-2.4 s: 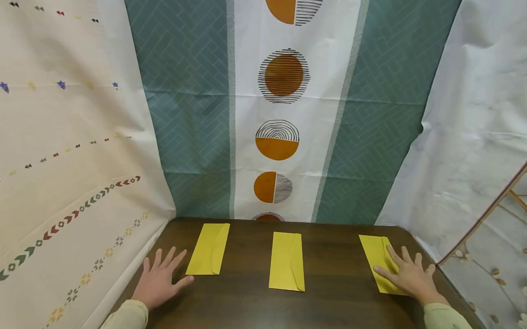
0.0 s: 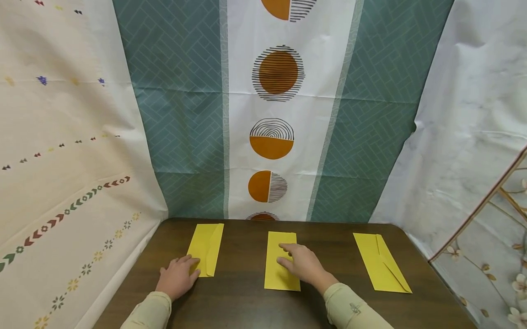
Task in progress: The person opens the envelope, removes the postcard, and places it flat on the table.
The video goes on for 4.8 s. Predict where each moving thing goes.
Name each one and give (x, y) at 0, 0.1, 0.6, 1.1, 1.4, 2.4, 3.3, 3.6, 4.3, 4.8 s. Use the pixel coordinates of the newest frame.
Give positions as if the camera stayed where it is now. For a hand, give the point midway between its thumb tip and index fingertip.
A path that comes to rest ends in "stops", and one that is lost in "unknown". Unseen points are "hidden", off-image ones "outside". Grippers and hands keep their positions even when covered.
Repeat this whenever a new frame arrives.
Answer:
right hand: (276, 254) (268, 257) (235, 273) (226, 279) (221, 280) (195, 276) (201, 274) (208, 272) (219, 273) unknown

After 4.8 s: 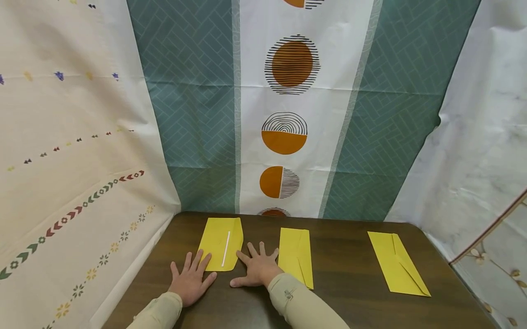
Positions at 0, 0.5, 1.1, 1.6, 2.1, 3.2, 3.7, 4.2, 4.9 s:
left hand: (210, 265) (213, 255) stops

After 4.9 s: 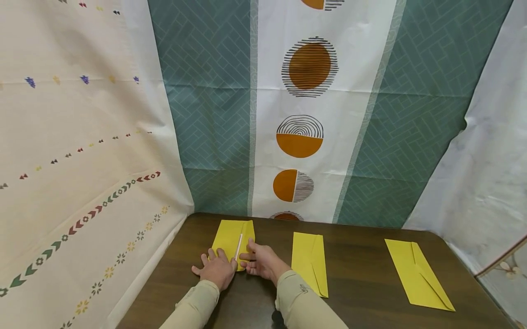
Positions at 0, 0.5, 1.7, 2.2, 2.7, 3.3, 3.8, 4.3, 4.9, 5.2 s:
white postcard with red design: (238, 249) (238, 249) (239, 246) (238, 247) (238, 248) (238, 247) (239, 247) (243, 248) (269, 246) (265, 249)
right hand: (244, 244) (240, 246) (232, 255) (234, 257) (241, 250) (234, 253) (234, 254) (251, 252) (278, 250) (274, 252)

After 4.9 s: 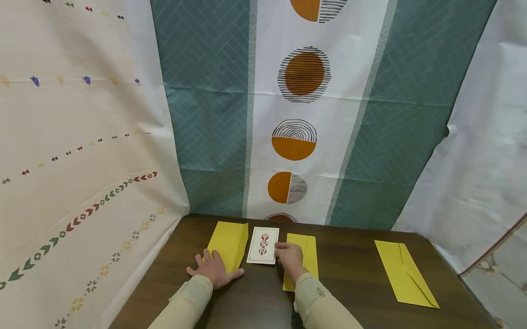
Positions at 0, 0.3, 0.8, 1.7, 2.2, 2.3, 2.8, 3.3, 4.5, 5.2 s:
yellow envelope: (302, 262) (302, 262) (302, 262) (302, 262) (302, 262) (302, 262) (301, 262) (296, 260) (290, 259) (291, 259)
left hand: (225, 263) (224, 262) (224, 263) (222, 259) (266, 285) (273, 289) (286, 288) (285, 287) (288, 298) unknown
right hand: (272, 250) (268, 252) (265, 253) (308, 248) (318, 268) (314, 271) (309, 273) (301, 272) (298, 269) (309, 267)

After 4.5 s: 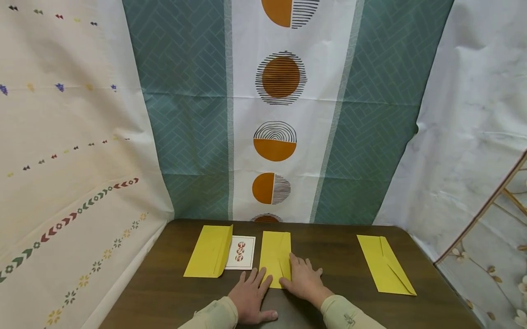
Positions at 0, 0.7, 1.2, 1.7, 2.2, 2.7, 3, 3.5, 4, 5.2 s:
right hand: (283, 268) (293, 265) (295, 267) (294, 273) (293, 273) (294, 274) (294, 274) (294, 273) (292, 263) (293, 248)

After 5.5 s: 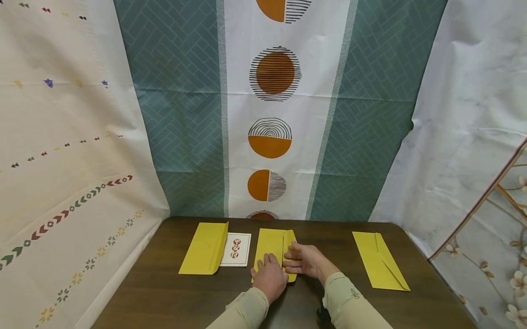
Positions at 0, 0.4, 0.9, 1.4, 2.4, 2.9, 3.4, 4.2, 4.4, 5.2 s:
left hand: (275, 267) (275, 266) (275, 267) (276, 268) (276, 273) (271, 275) stops
right hand: (288, 246) (283, 251) stops

